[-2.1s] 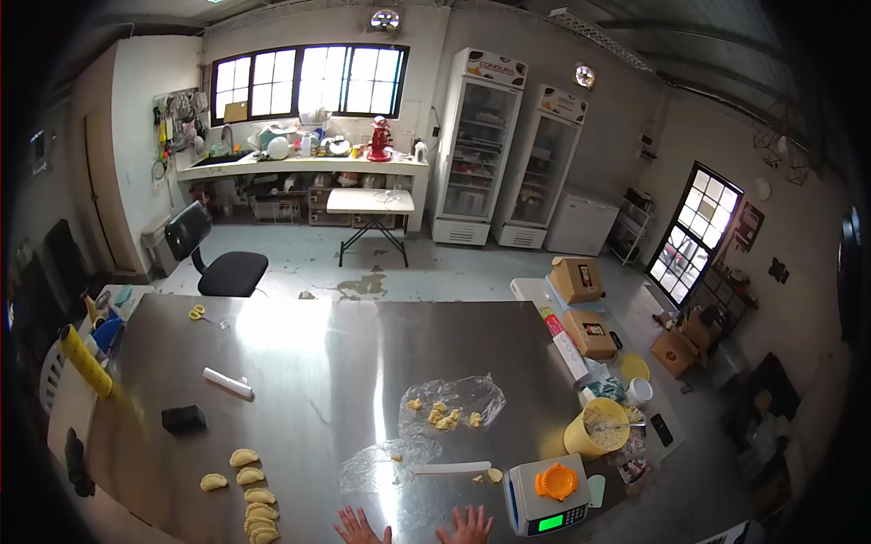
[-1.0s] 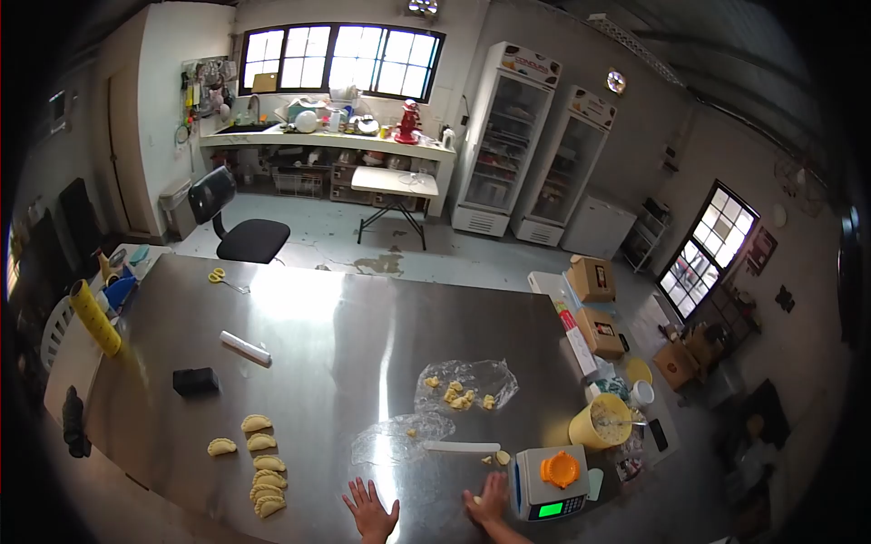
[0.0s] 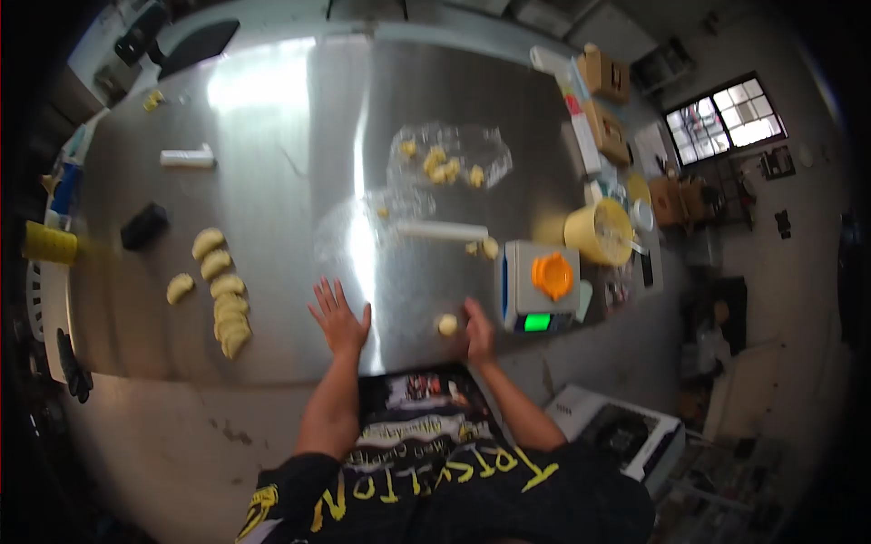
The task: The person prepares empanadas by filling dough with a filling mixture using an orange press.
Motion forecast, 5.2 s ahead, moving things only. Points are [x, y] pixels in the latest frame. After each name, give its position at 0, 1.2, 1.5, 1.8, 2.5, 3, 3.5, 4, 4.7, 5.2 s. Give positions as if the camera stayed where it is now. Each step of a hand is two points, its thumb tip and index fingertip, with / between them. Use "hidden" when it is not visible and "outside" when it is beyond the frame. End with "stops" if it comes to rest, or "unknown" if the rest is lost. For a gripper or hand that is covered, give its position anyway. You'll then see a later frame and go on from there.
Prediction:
yellow dough piece: [448, 325] hidden hidden hidden hidden [449, 312] [441, 289] [441, 289] hidden hidden
right hand: [468, 322]/[468, 303] [418, 317]/[430, 291] [426, 269]/[437, 253] [416, 322]/[424, 295] [433, 296]/[461, 273] [432, 303]/[456, 276] [449, 251]/[449, 241] [477, 276]/[483, 262] [425, 312]/[443, 286] [428, 316]/[456, 292]

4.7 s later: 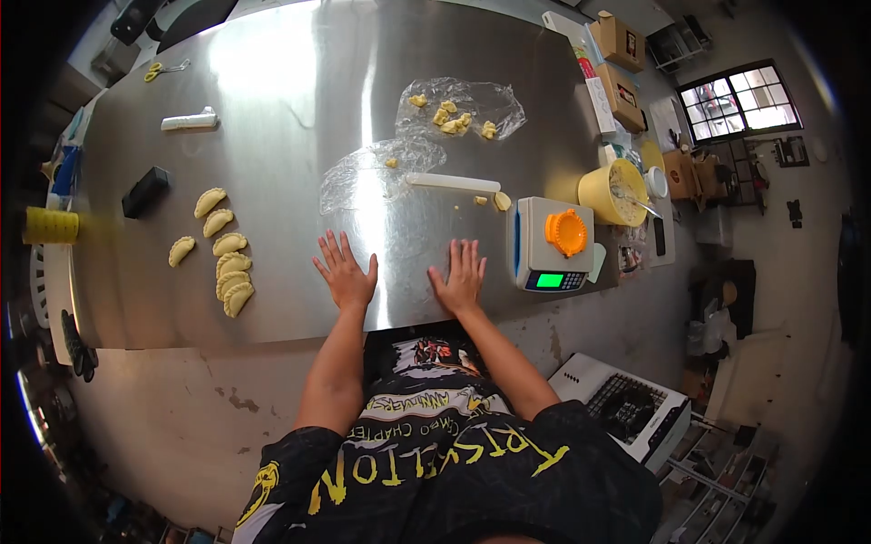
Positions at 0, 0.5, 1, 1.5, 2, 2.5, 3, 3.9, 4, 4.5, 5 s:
yellow dough piece: hidden hidden [462, 248] [450, 249] [441, 264] [433, 276] stops
right hand: [435, 265]/[454, 239] [438, 270]/[467, 245] [460, 219]/[475, 195] [442, 242]/[442, 227] [405, 252]/[419, 224] [475, 247]/[457, 233] [410, 283]/[414, 254] [426, 237]/[431, 217] [416, 252]/[421, 229] [408, 259]/[416, 225] unknown

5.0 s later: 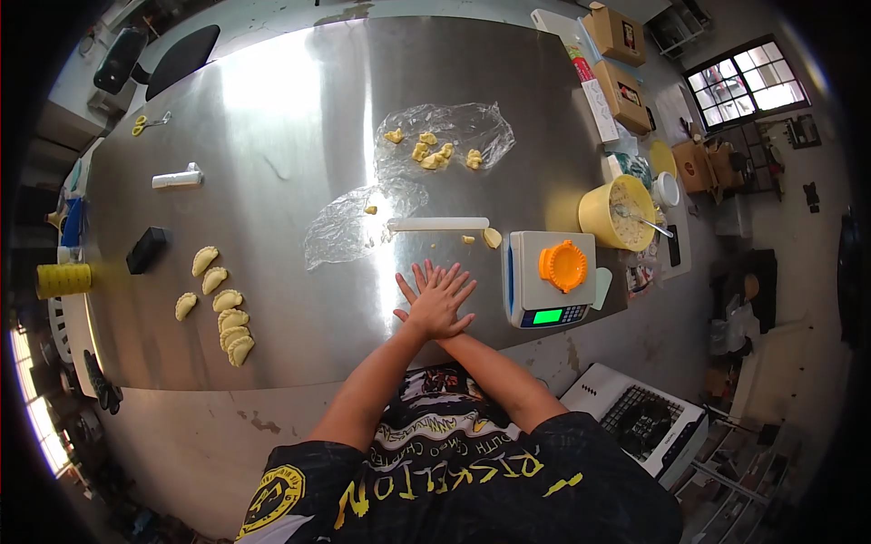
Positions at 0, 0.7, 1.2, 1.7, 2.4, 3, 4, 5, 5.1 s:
white rolling pin: [438, 224] [438, 224] [438, 224] [438, 224] [438, 224] [438, 224] [438, 224] [437, 310] [437, 310]
left hand: [470, 318]/[471, 281] [465, 309]/[465, 272] [466, 296]/[461, 260] [456, 292]/[450, 260] unknown

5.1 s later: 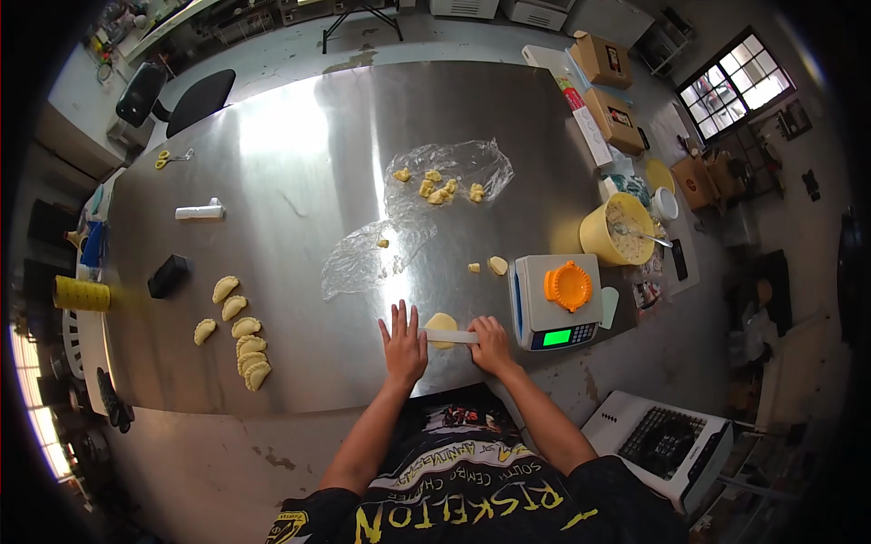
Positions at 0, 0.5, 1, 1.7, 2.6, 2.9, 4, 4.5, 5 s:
white rolling pin: [448, 336] [445, 330] [445, 313] [447, 325] [450, 353] [451, 352] [447, 331] stops
left hand: [422, 334]/[412, 307] [423, 324]/[413, 296] [422, 292]/[404, 263] [429, 314]/[409, 289] [431, 359]/[413, 333] unknown
right hand: [471, 341]/[473, 331] [461, 315]/[459, 290] [463, 284]/[462, 265] [462, 311]/[474, 284] [464, 358]/[471, 346] [463, 355]/[465, 335] [463, 297]/[468, 272] [460, 299]/[460, 287] [451, 309]/[448, 284]

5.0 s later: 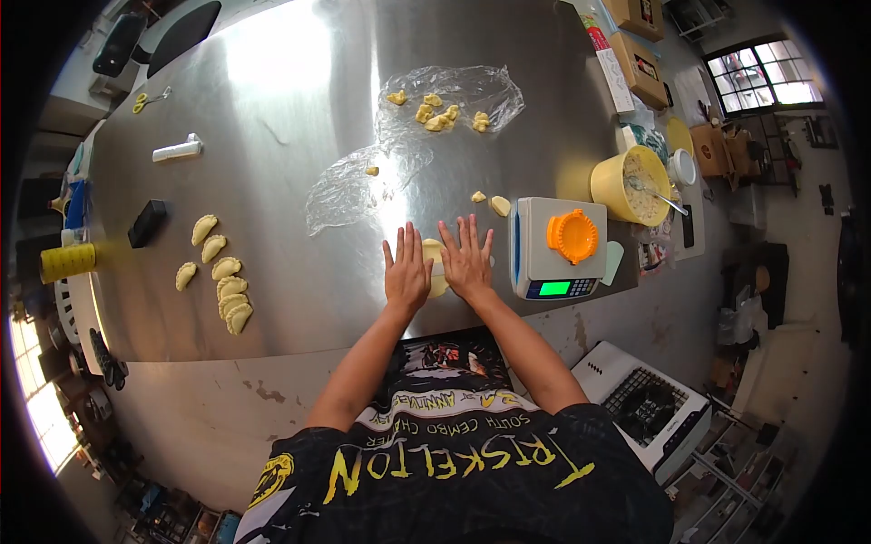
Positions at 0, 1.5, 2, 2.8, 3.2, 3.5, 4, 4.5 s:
yellow dough piece: [434, 268] [434, 264] [431, 265] [434, 268] [433, 267] [434, 268] [436, 292] [437, 294]
white rolling pin: [437, 271] [438, 266] [440, 287] [482, 328] [504, 329] [506, 330] [512, 330] [518, 313]
left hand: [429, 257]/[414, 229] [433, 257]/[409, 227] [436, 311]/[416, 274] [427, 248]/[428, 223] [429, 243]/[430, 227] [430, 242]/[431, 232] [434, 281]/[434, 274] [418, 289]/[416, 285]
right hand: [444, 249]/[442, 221] [445, 249]/[460, 219] [448, 294]/[464, 265] [493, 347]/[500, 337] [506, 351]/[515, 342] [508, 352]/[518, 343] [511, 352]/[521, 342] [516, 334]/[526, 324]

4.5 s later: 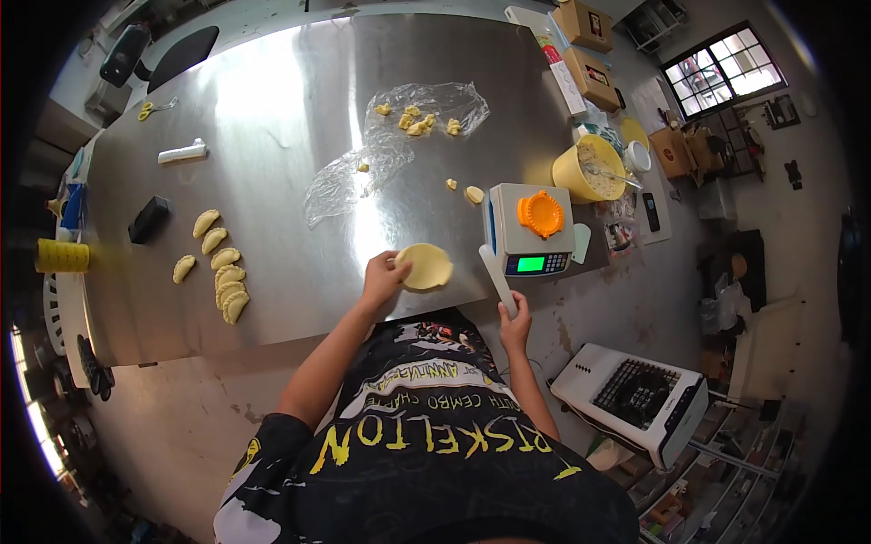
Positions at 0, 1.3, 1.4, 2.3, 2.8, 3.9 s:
white rolling pin: [499, 283] [412, 276] [410, 275] [410, 260] [411, 250] [411, 257]
left hand: [407, 263]/[405, 262] [392, 262]/[384, 240] [392, 259]/[383, 235] [393, 233]/[381, 204] [391, 210]/[383, 182] [391, 226]/[367, 202]
right hand: [500, 303]/[508, 293] [425, 281]/[424, 259] [424, 279]/[425, 252] [428, 243]/[426, 217] [428, 228]/[429, 200] [424, 240]/[437, 214]

